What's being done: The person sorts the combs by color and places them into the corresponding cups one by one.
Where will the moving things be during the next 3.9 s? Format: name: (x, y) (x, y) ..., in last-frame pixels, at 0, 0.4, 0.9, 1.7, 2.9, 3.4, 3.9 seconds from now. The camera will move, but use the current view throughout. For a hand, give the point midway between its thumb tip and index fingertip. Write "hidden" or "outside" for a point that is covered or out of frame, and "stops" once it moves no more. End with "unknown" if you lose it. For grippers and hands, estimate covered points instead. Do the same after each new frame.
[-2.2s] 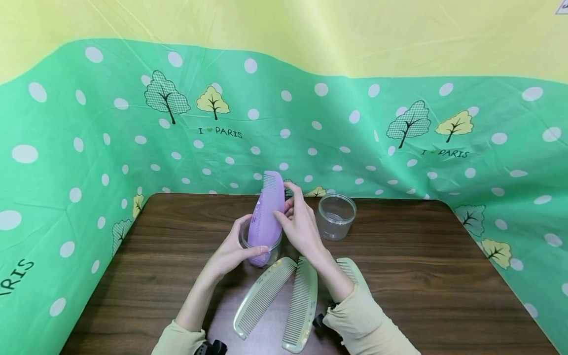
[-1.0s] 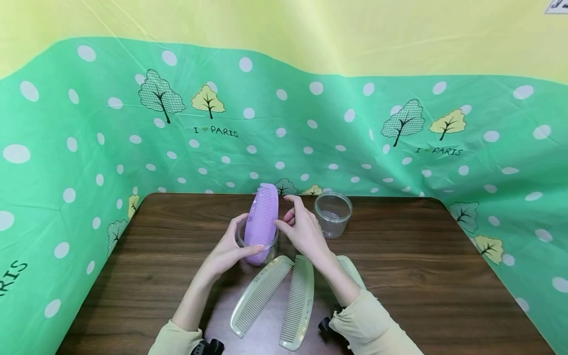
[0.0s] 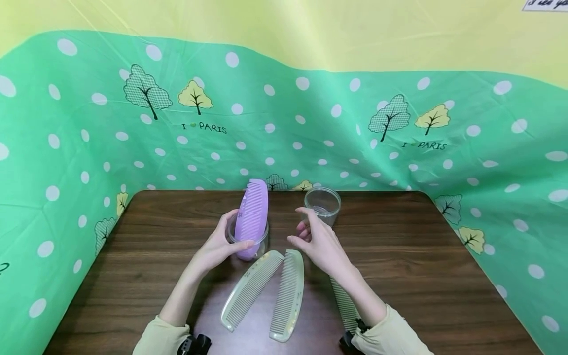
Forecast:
left hand: (252, 227) (251, 225) (239, 217) (221, 226) (222, 229) (227, 227) (228, 224)
right hand: (301, 225) (284, 250) (265, 272) (249, 293) (258, 299) (261, 296) (266, 292)

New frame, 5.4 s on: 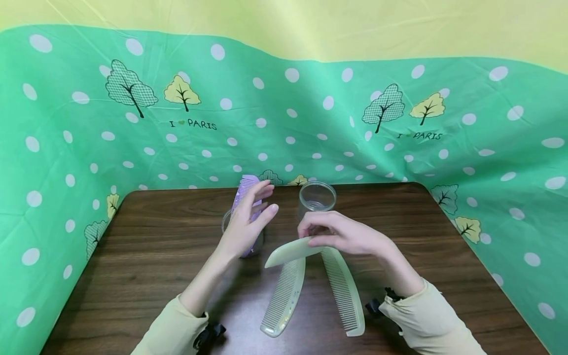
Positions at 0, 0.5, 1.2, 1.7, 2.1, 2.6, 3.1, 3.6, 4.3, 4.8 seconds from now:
pale green comb: (297, 250) (316, 233) (334, 208) (347, 191) (359, 176) (364, 165) (354, 156) (330, 165) (317, 180) (309, 190)
clear plastic cup: (317, 201) (317, 201) (317, 201) (316, 203) (317, 205) (316, 206) (313, 209) (307, 215) (304, 220) (302, 223)
left hand: (282, 194) (305, 191) (317, 191) (320, 191) (322, 191) (323, 193) (321, 197) (314, 204) unknown
right hand: (313, 245) (337, 227) (355, 205) (368, 190) (382, 176) (387, 166) (375, 158) (350, 163) (336, 177) (327, 189)

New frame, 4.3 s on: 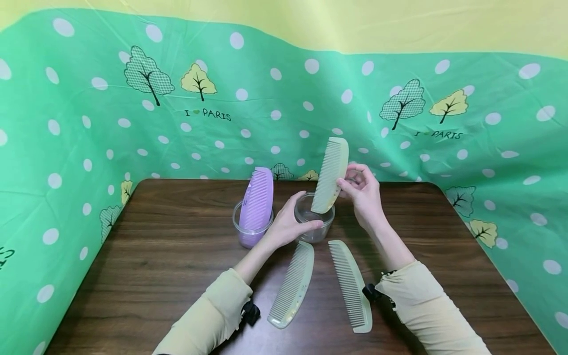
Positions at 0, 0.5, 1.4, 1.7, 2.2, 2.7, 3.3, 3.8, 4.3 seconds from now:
pale green comb: (331, 176) (322, 186) (318, 207) stops
right hand: (351, 174) (340, 185) (337, 193) (343, 192) (353, 199) (347, 219) (326, 247) (314, 263) (303, 266)

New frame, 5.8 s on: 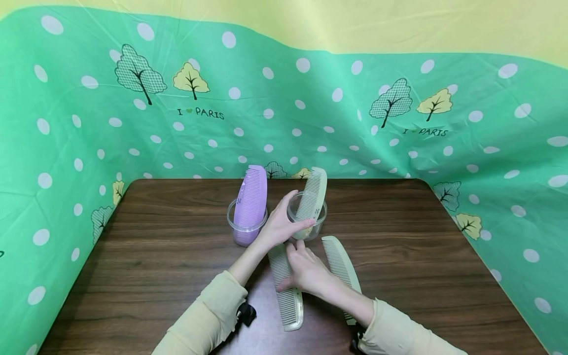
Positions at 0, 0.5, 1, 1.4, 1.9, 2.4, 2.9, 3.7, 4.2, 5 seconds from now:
pale green comb: (287, 286) (292, 288) (306, 296) (316, 297) (318, 276) (310, 241) (316, 200) (321, 173) (315, 182) (309, 195)
clear plastic cup: (307, 217) (307, 217) (307, 217) (307, 216) (307, 213) (302, 212) (297, 211) (307, 217) stops
right hand: (291, 273) (293, 265) (303, 274) (311, 276) (317, 254) (322, 221) (335, 185) (344, 158) (335, 168) (327, 179)

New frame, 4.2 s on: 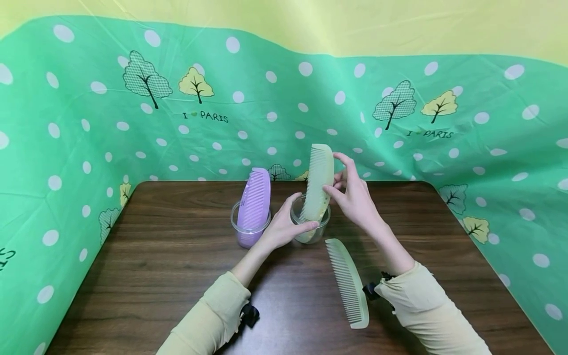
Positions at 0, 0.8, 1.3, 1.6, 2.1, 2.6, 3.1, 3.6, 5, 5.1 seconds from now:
pale green comb: (318, 184) (312, 197) (311, 204) stops
right hand: (338, 170) (330, 182) (331, 187) (336, 183) (347, 186) (353, 194) (353, 214) (347, 229) (343, 257) (343, 258)

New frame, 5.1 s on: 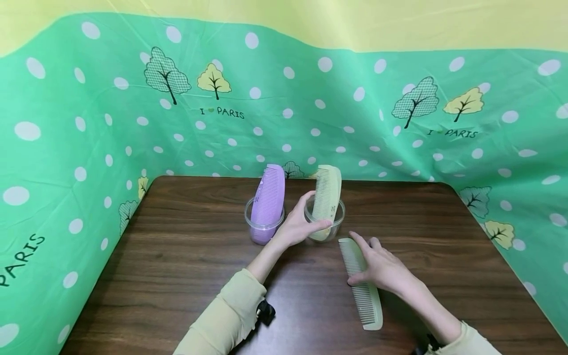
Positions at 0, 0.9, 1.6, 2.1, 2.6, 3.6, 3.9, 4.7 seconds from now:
pale green comb: (362, 283) (359, 285) (363, 278) (375, 252) (376, 223) (361, 176) (352, 177) (338, 196)
right hand: (357, 259) (359, 260) (367, 249) (384, 224) (392, 196) (383, 157) (371, 158) (353, 180)

